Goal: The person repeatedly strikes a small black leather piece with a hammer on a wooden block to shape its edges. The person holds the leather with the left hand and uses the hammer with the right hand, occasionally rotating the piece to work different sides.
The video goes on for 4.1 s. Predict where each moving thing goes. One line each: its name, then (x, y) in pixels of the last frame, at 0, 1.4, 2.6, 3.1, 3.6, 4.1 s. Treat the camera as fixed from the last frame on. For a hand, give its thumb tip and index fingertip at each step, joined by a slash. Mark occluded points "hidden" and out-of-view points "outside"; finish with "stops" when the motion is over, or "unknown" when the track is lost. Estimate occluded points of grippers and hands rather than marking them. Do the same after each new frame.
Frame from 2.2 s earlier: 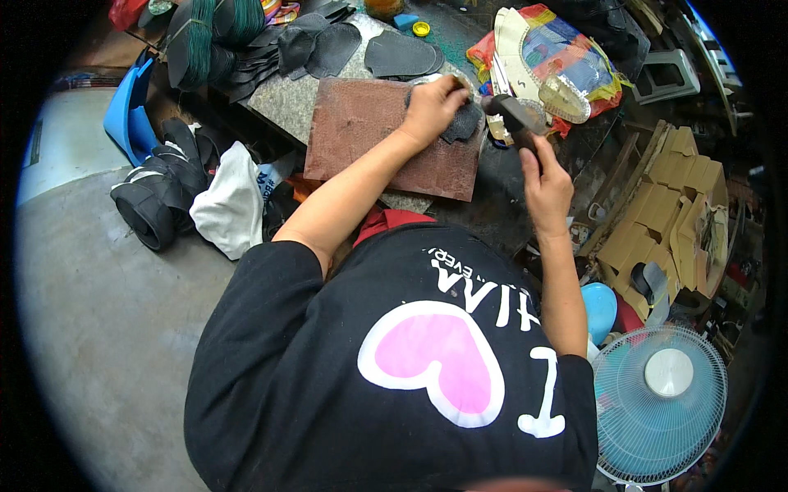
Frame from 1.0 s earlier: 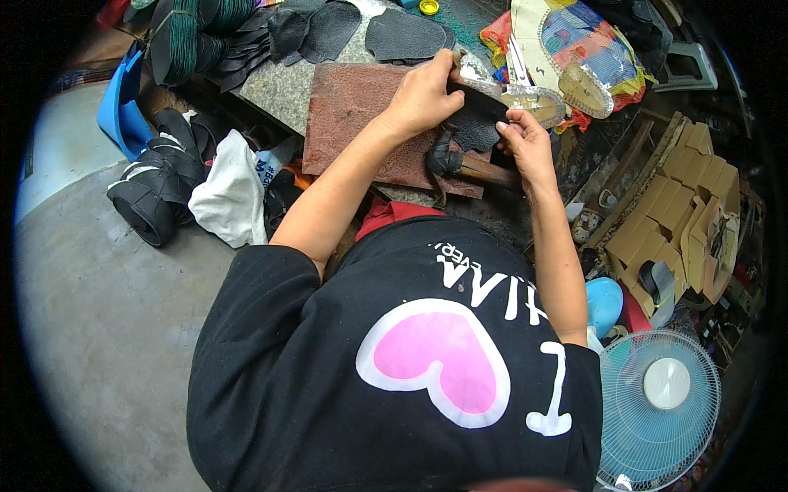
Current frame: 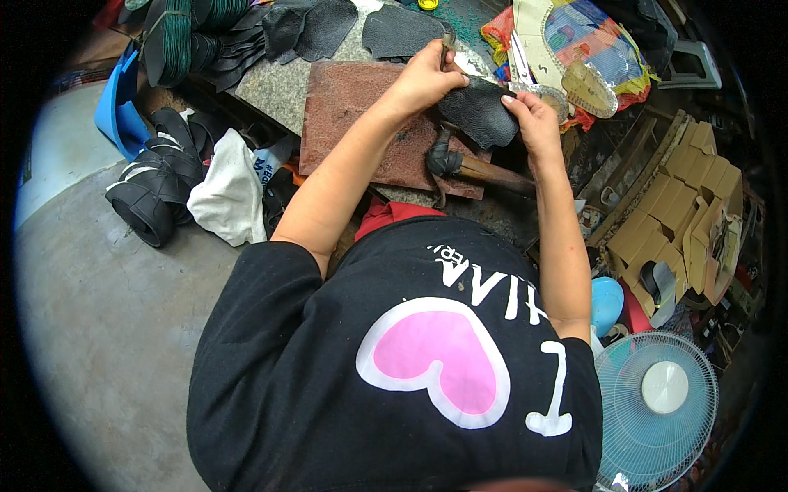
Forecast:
claw hammer with wooden handle: (470, 167) (467, 167) (509, 138) (533, 100) (513, 124) (614, 122)
small metal punch: (445, 53) (462, 50) (448, 57) (479, 69) (449, 56) (481, 68)
left hand: (467, 79)/(453, 62) (458, 74)/(452, 60) (460, 67)/(459, 60) (481, 79)/(477, 71) (461, 63)/(461, 60) (480, 78)/(477, 70)
right hand: (504, 97)/(502, 98) (474, 178)/(489, 144) (509, 157)/(519, 140) (541, 123)/(552, 104) (512, 147)/(523, 129) (563, 139)/(583, 111)

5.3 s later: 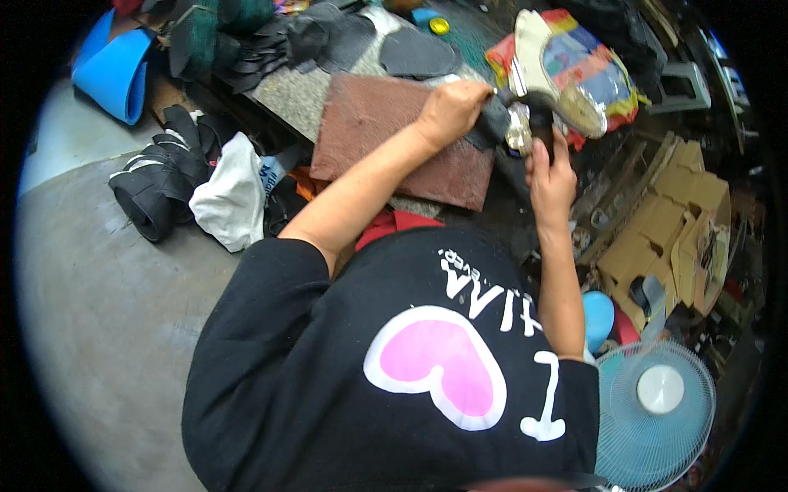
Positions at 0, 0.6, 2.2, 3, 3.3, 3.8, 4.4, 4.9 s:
claw hammer with wooden handle: (540, 123) (463, 185) stops
black leather piece: (489, 121) (487, 132) (479, 147) (486, 144) (477, 150) (474, 148) (469, 140) (476, 138)
small metal punch: (491, 92) (471, 91) (455, 90) (448, 90) (454, 92) (454, 93) (449, 88) (466, 82)
left hand: (485, 100)/(485, 92) (480, 102)/(480, 96) (479, 116)/(465, 102) (476, 117)/(459, 99) (477, 125)/(466, 103) (481, 121)/(469, 102) (480, 109)/(468, 94) (469, 101)/(460, 85)
right hand: (543, 144)/(554, 127) (506, 135)/(523, 118) (503, 121)/(496, 118) (507, 129)/(509, 125) (497, 131)/(491, 130) (496, 128)/(491, 127) (493, 127)/(489, 124) (491, 118)/(490, 119)

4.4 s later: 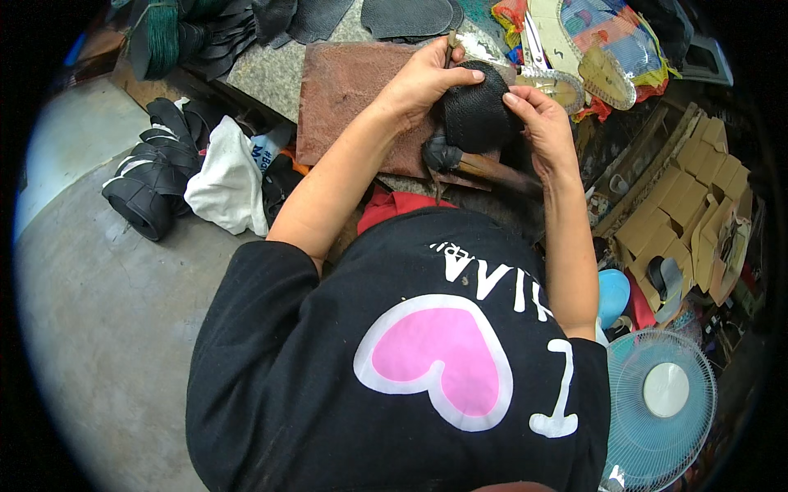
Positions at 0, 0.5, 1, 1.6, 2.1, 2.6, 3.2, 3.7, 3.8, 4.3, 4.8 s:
claw hammer with wooden handle: (468, 162) (468, 162) (468, 162) (486, 169) (505, 146) (506, 143) (560, 113) (528, 125) (528, 125) (566, 116) (529, 124)
small metal punch: (449, 50) (470, 42) (472, 38) (469, 40) (467, 43) (464, 43) (497, 60) (455, 38) (464, 44) (484, 51) (479, 47)
left hand: (488, 75)/(473, 57) (475, 64)/(462, 45) (475, 62)/(465, 40) (478, 59)/(456, 37) (474, 53)/(477, 45) (476, 52)/(474, 48) (497, 67)/(492, 61) (467, 43)/(469, 40) (472, 48)/(472, 45) (490, 62)/(481, 57) (484, 53)/(480, 48)
right hand: (505, 94)/(500, 90) (502, 82)/(501, 83) (496, 95)/(522, 91) (499, 182)/(504, 155) (516, 165)/(522, 142) (516, 162)/(522, 141) (553, 132)/(565, 112) (532, 147)/(541, 134) (532, 146)/(541, 133) (570, 140)/(581, 115) (534, 145)/(546, 127)

